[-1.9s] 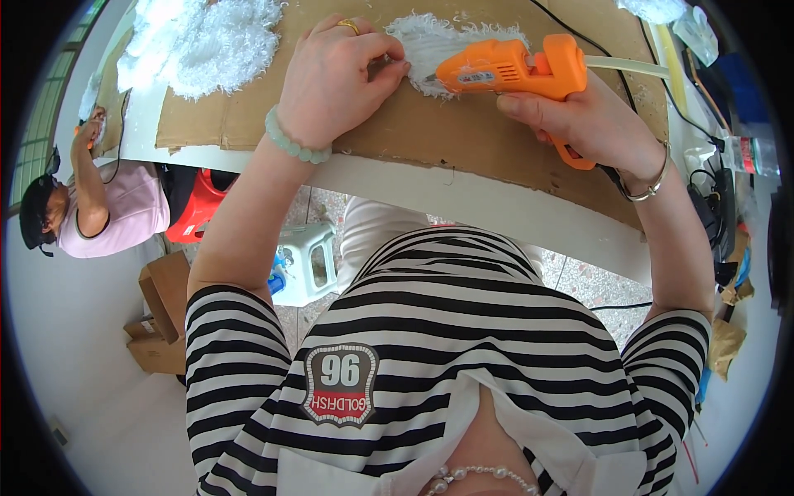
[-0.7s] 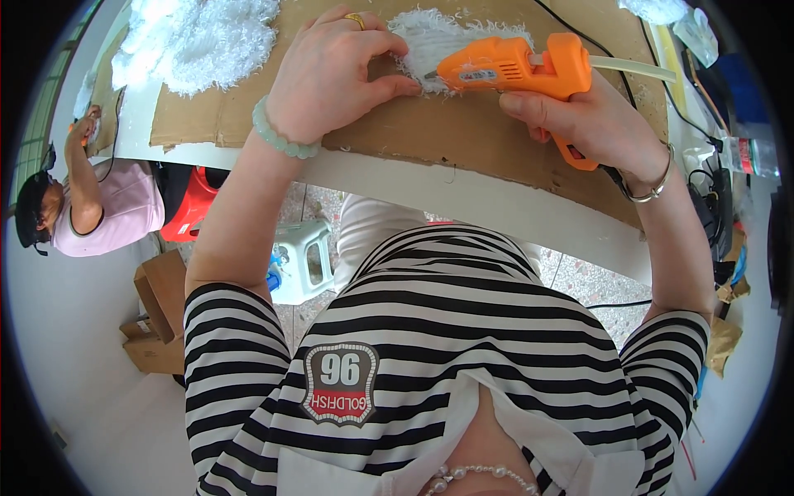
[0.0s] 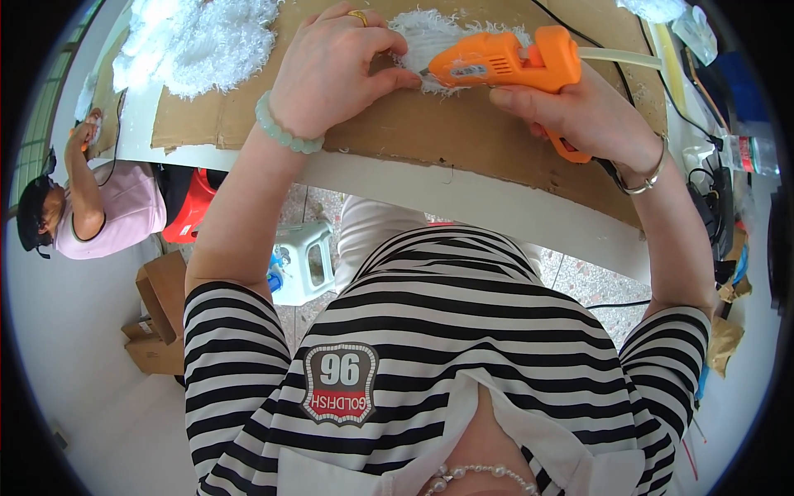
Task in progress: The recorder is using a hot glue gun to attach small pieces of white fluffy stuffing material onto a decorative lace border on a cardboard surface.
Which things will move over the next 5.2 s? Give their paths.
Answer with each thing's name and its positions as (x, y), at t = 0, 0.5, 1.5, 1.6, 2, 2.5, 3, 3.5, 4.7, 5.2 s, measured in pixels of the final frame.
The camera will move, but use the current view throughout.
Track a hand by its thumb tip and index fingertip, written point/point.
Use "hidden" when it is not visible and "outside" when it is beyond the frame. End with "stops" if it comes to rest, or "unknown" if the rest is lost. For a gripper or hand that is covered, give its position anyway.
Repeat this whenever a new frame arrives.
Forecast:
orange hot glue gun: (521, 64) (565, 77) (583, 61) (593, 56) (529, 53) (536, 58) (540, 60) (558, 67) (562, 78) (571, 73)
white fluffy fabric piece: (447, 41) (460, 48) (455, 41) (457, 39) (446, 32) (450, 31) (452, 33) (463, 37) stops
left hand: (405, 74)/(398, 48) (412, 57)/(399, 49) (399, 52)/(402, 37) (404, 61)/(408, 40) (416, 77)/(406, 36) (419, 73)/(407, 35) (420, 73)/(408, 35) (427, 70)/(399, 51) (448, 63)/(422, 36) (443, 71)/(407, 44)
right hand: (492, 99)/(504, 98) (540, 105)/(540, 100) (568, 90)/(563, 85) (577, 88)/(571, 79) (509, 88)/(518, 81) (512, 93)/(521, 88) (517, 97)/(524, 86) (534, 101)/(536, 88) (540, 112)/(549, 108) (544, 106)/(551, 97)

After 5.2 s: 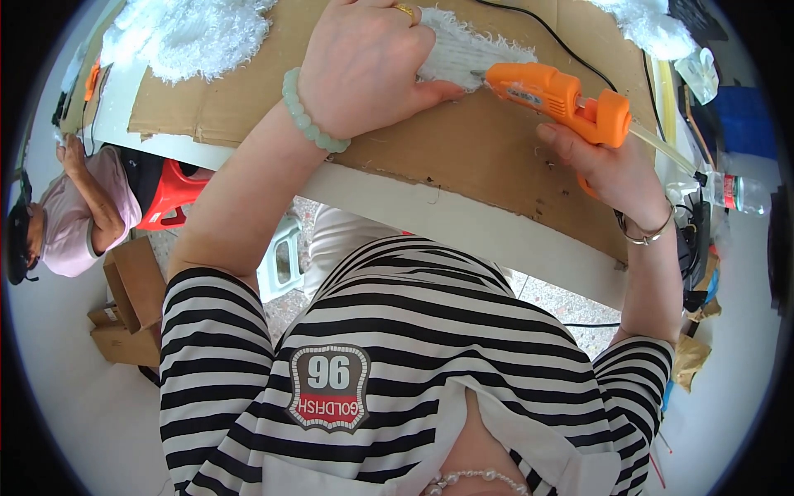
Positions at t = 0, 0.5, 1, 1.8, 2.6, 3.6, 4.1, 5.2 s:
orange hot glue gun: (572, 104) (573, 103) (579, 99) (592, 97) (612, 76) (537, 93) (597, 69) (592, 71)
white fluffy fabric piece: (469, 53) (465, 55) (465, 55) (461, 56) (478, 55) (452, 56) (470, 55) (457, 45)
left hand: (443, 86)/(411, 53) (444, 85)/(408, 54) (445, 87)/(409, 55) (441, 83)/(406, 54) (388, 35)/(395, 24) (321, 33)/(315, 21) (436, 75)/(448, 59) (403, 76)/(415, 57)
right hand: (541, 134)/(547, 124) (543, 134)/(546, 121) (548, 123)/(557, 125) (559, 122)/(568, 121) (592, 76)/(570, 93) (510, 122)/(512, 119) (578, 68)/(552, 83) (574, 68)/(546, 85)

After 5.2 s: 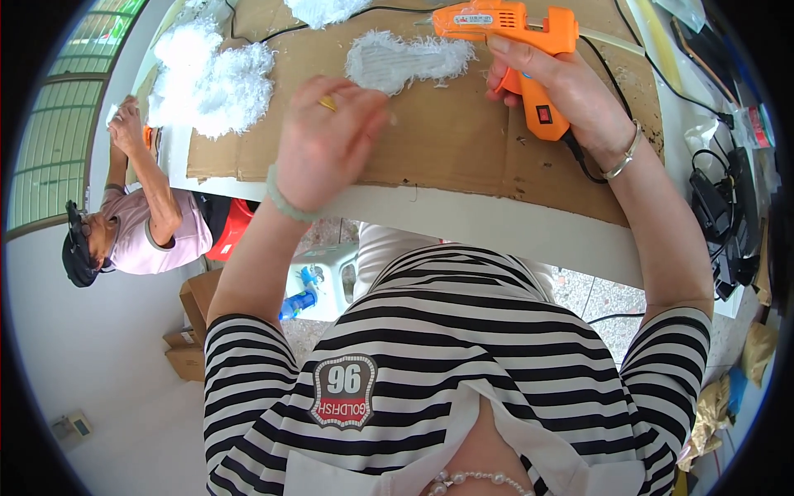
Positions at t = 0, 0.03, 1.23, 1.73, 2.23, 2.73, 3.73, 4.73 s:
orange hot glue gun: (521, 32) (519, 33) (523, 33) (523, 33) (522, 31) (554, 17) (553, 25) (544, 24)
white fluffy fabric piece: (407, 61) (407, 61) (407, 61) (407, 61) (403, 61) (418, 59) (231, 90) (172, 99)
left hand: (367, 102)/(368, 84) (377, 111)/(378, 91) (341, 78)/(345, 63) (347, 44)/(354, 39) (341, 40)/(361, 36) (406, 72)/(421, 35) (275, 29)/(284, 22) outside
right hand: (495, 38)/(490, 65) (495, 37)/(489, 63) (500, 42)/(490, 62) (500, 41)/(492, 65) (501, 39)/(496, 68) (531, 14)/(518, 46) (540, 17)/(527, 48) (524, 23)/(515, 53)

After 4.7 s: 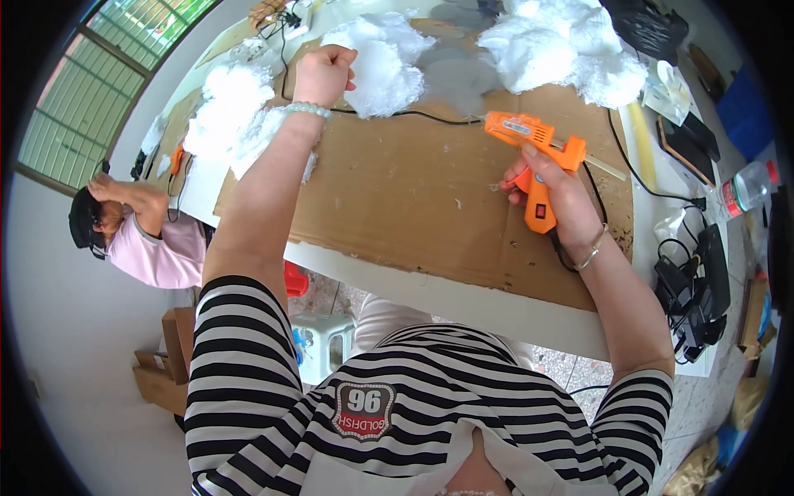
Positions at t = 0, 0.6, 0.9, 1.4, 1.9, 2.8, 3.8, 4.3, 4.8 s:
orange hot glue gun: (543, 145) (541, 143) (544, 144) (558, 135) (558, 136) (560, 139) (560, 139) (564, 138) (569, 138)
white fluffy fabric piece: hidden hidden (364, 26) (414, 115) (432, 175) (423, 177) stops
thin translucent mesh piece: hidden hidden hidden hidden hidden hidden (440, 61) (389, 85) (408, 174)
left hand: (353, 57)/(351, 59) (371, 54)/(363, 49) outside (373, 96)/(374, 84) (421, 200)/(427, 182) (443, 90)/(430, 63) (424, 36)/(416, 36) (357, 68)/(362, 62) (363, 170)/(368, 166)
right hand: (528, 144)/(518, 170) (522, 146)/(511, 170) (535, 140)/(522, 164) (547, 126)/(531, 147) (540, 130)/(524, 153) (538, 133)/(527, 138) (542, 132)/(529, 144) (547, 128)/(531, 147) (550, 133)/(534, 151)

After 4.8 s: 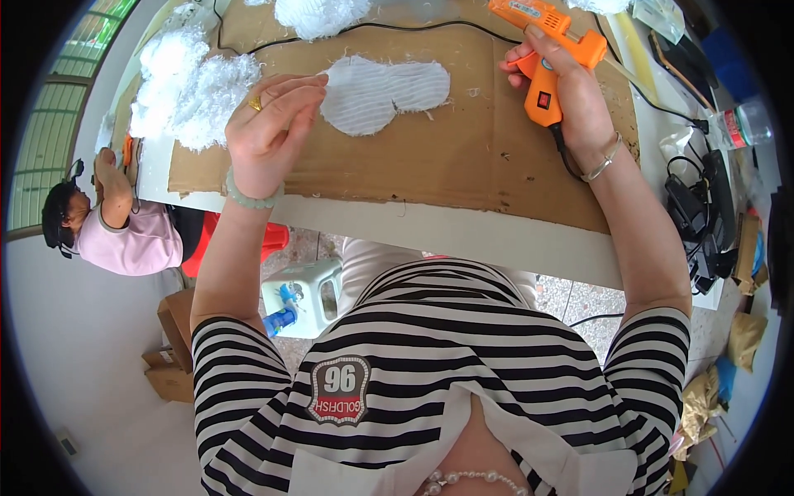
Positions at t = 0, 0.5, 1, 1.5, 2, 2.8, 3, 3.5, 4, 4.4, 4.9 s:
orange hot glue gun: (558, 37) (557, 38) (557, 41) (557, 39) (557, 39) (423, 45) (418, 43) (434, 44) (460, 49) (464, 52) (476, 56)
white fluffy fabric piece: (385, 92) (385, 92) (385, 92) (385, 90) (387, 89) (364, 89) (364, 89) (364, 89) (364, 89) (364, 89) (393, 95)
thin translucent mesh piece: (366, 89) (377, 92) (379, 92) (380, 91) (383, 90) hidden hidden hidden hidden hidden hidden
left hand: (312, 95)/(315, 88) (322, 106)/(329, 101) (322, 110)/(333, 101) (320, 112)/(332, 102) (324, 111)/(336, 102) (393, 166)/(387, 120) (394, 168)/(394, 118) (395, 163)/(388, 118) (395, 161)/(388, 115) (364, 100)/(372, 87) (365, 58)/(369, 57)
right hand: (536, 32)/(518, 53) (538, 32)/(517, 51) (538, 32)/(519, 52) (540, 29)/(520, 53) (538, 32)/(518, 50) (399, 60)/(417, 74) (395, 62)/(420, 75) (413, 70)/(435, 76) (441, 76)/(461, 81) (443, 81)/(463, 83) (456, 84)/(471, 87)

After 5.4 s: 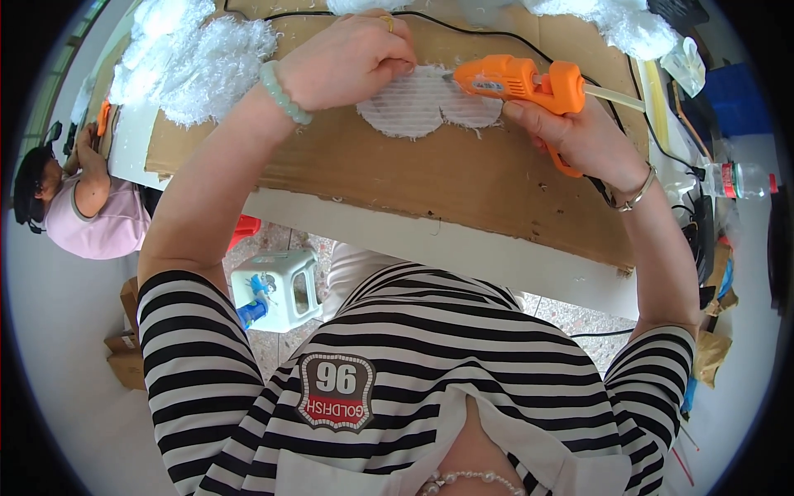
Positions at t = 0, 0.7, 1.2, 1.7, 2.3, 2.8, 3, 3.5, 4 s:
orange hot glue gun: (532, 84) (532, 84) (562, 98) (544, 90) (540, 87) (565, 95) (572, 98) (570, 96) (583, 105)
left hand: (402, 62)/(407, 58) (400, 74)/(421, 71) (392, 83)/(421, 74) (405, 71)/(452, 64) (413, 80)/(438, 69) (416, 79)/(430, 72) (414, 75)/(441, 61) (441, 76)/(480, 67) (418, 86)/(456, 71)
right hand: (506, 108)/(519, 117) (505, 107)/(522, 122) (539, 122)/(543, 123) (519, 114)/(523, 116) (513, 113)/(520, 108) (539, 122)/(544, 116) (550, 127)/(548, 115) (548, 122)/(542, 119) (562, 125)/(562, 128)

